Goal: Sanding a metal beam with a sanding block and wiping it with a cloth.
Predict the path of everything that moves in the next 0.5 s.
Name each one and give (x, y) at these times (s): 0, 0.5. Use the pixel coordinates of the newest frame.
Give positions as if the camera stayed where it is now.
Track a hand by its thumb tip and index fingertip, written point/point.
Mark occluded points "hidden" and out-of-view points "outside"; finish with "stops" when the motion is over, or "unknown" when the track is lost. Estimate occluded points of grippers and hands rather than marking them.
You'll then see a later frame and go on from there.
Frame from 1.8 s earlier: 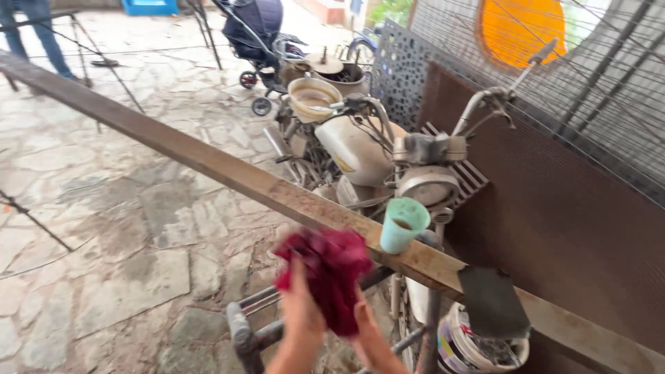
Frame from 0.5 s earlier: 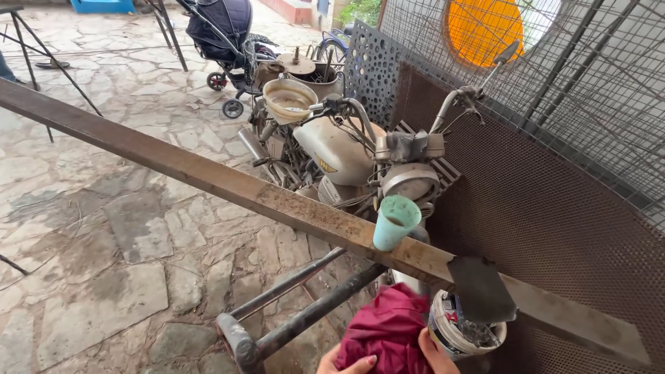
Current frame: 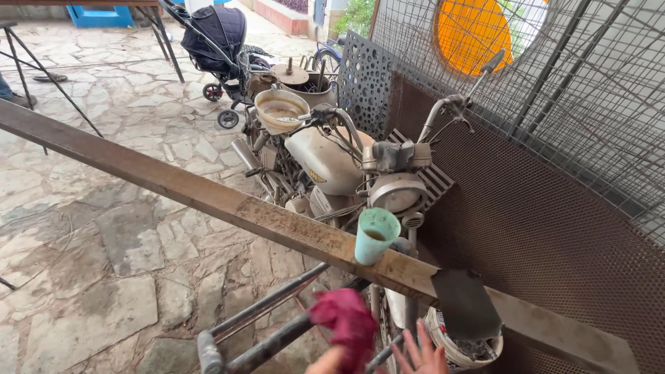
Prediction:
dark red cloth: (345, 324) (453, 353)
left hand: (363, 328)/(355, 318) outside
right hand: (441, 340)/(420, 323) (471, 350)/(462, 338)

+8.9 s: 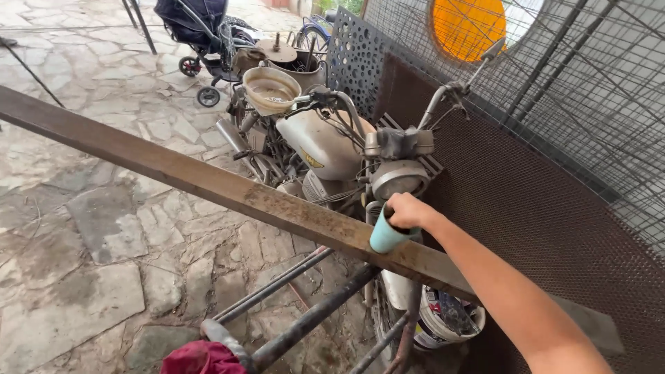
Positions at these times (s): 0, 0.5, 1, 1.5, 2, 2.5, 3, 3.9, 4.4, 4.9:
dark red cloth: hidden hidden (284, 292) (334, 189) (328, 200) (328, 197) stops
black sandpaper sheet: (392, 216) (407, 206) (535, 241) (514, 304) (442, 286) (453, 283) (433, 282) (458, 270) (470, 265) (465, 264)
right hand: (396, 219)/(397, 221) (413, 198)/(416, 193) (553, 244)/(562, 242) (494, 328)/(502, 305) (434, 270)/(451, 252) (443, 264)/(461, 251) (424, 262)/(449, 251) unknown

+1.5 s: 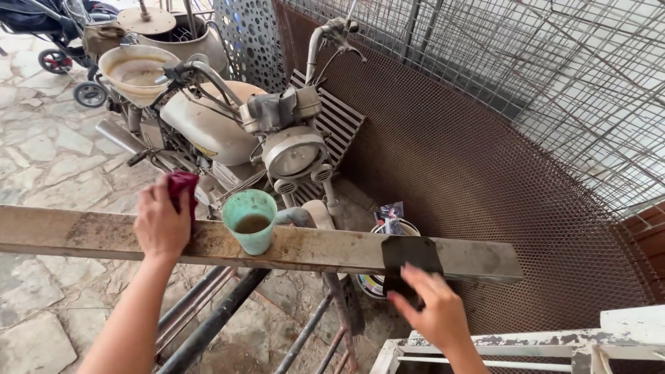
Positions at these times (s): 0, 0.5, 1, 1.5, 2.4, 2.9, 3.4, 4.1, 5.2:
dark red cloth: (181, 195) (189, 206) (188, 203) (188, 202) (182, 202) (182, 204) (177, 201) (182, 202) (188, 204)
black sandpaper sheet: (412, 266) (336, 268) (351, 260) (330, 264) (357, 242) (370, 231) (374, 227) (369, 234) (333, 260)
left hand: (182, 190)/(162, 175) (200, 206)/(179, 187) (201, 207)/(180, 186) (199, 205)/(179, 184) (195, 205)/(177, 183) (193, 207)/(173, 185) (191, 205)/(170, 186) (197, 206)/(175, 186) (197, 207)/(176, 186)
right hand: (392, 300)/(401, 269) (325, 254)/(341, 227) (337, 242)/(354, 222) (318, 245)/(342, 225) unknown

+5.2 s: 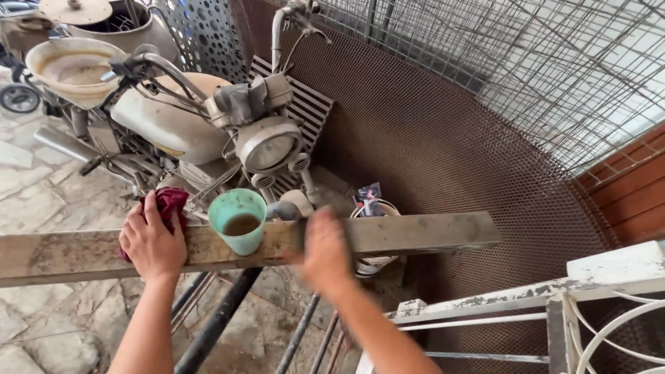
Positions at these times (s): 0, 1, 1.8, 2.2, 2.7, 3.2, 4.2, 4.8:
black sandpaper sheet: (324, 247) (333, 249) (324, 248) (329, 236) (382, 226) (404, 225) (471, 233) (457, 217)
right hand: (285, 255)/(313, 217) (299, 278)/(318, 231) (306, 285)/(302, 231) (309, 270)/(309, 220) (346, 230)/(374, 196) (368, 215)/(402, 195) (434, 210)/(477, 207) (423, 190)/(463, 194)

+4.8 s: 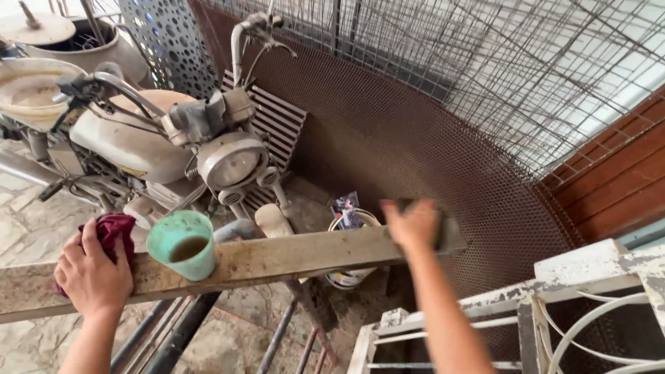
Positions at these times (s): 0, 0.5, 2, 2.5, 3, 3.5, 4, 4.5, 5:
black sandpaper sheet: (420, 226) (446, 248) (360, 257) (354, 264) (340, 261) (353, 252) (309, 251) (289, 272) (311, 246)
right hand: (385, 201)/(425, 203) (410, 225)/(453, 221) (319, 264)/(355, 228) (309, 271)/(342, 234) (297, 273)/(326, 234) (308, 257)/(343, 221) (257, 264)/(296, 219) (236, 314)/(266, 250) (265, 261)/(298, 217)

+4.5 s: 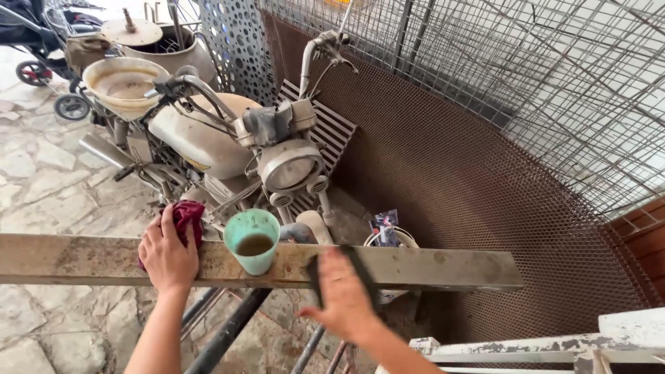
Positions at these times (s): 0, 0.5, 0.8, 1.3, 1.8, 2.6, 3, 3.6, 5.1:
black sandpaper sheet: (342, 278) (363, 256) (392, 268) (368, 270) (388, 283) (397, 287) (389, 285) (343, 265) (353, 286)
right hand: (291, 310)/(321, 254) (318, 264)/(353, 226) (346, 264)/(385, 231) (318, 272)/(356, 237) (342, 292)/(378, 253) (353, 302)/(385, 258) (347, 300)/(375, 257) (302, 285)/(329, 237) (312, 301)/(340, 256)

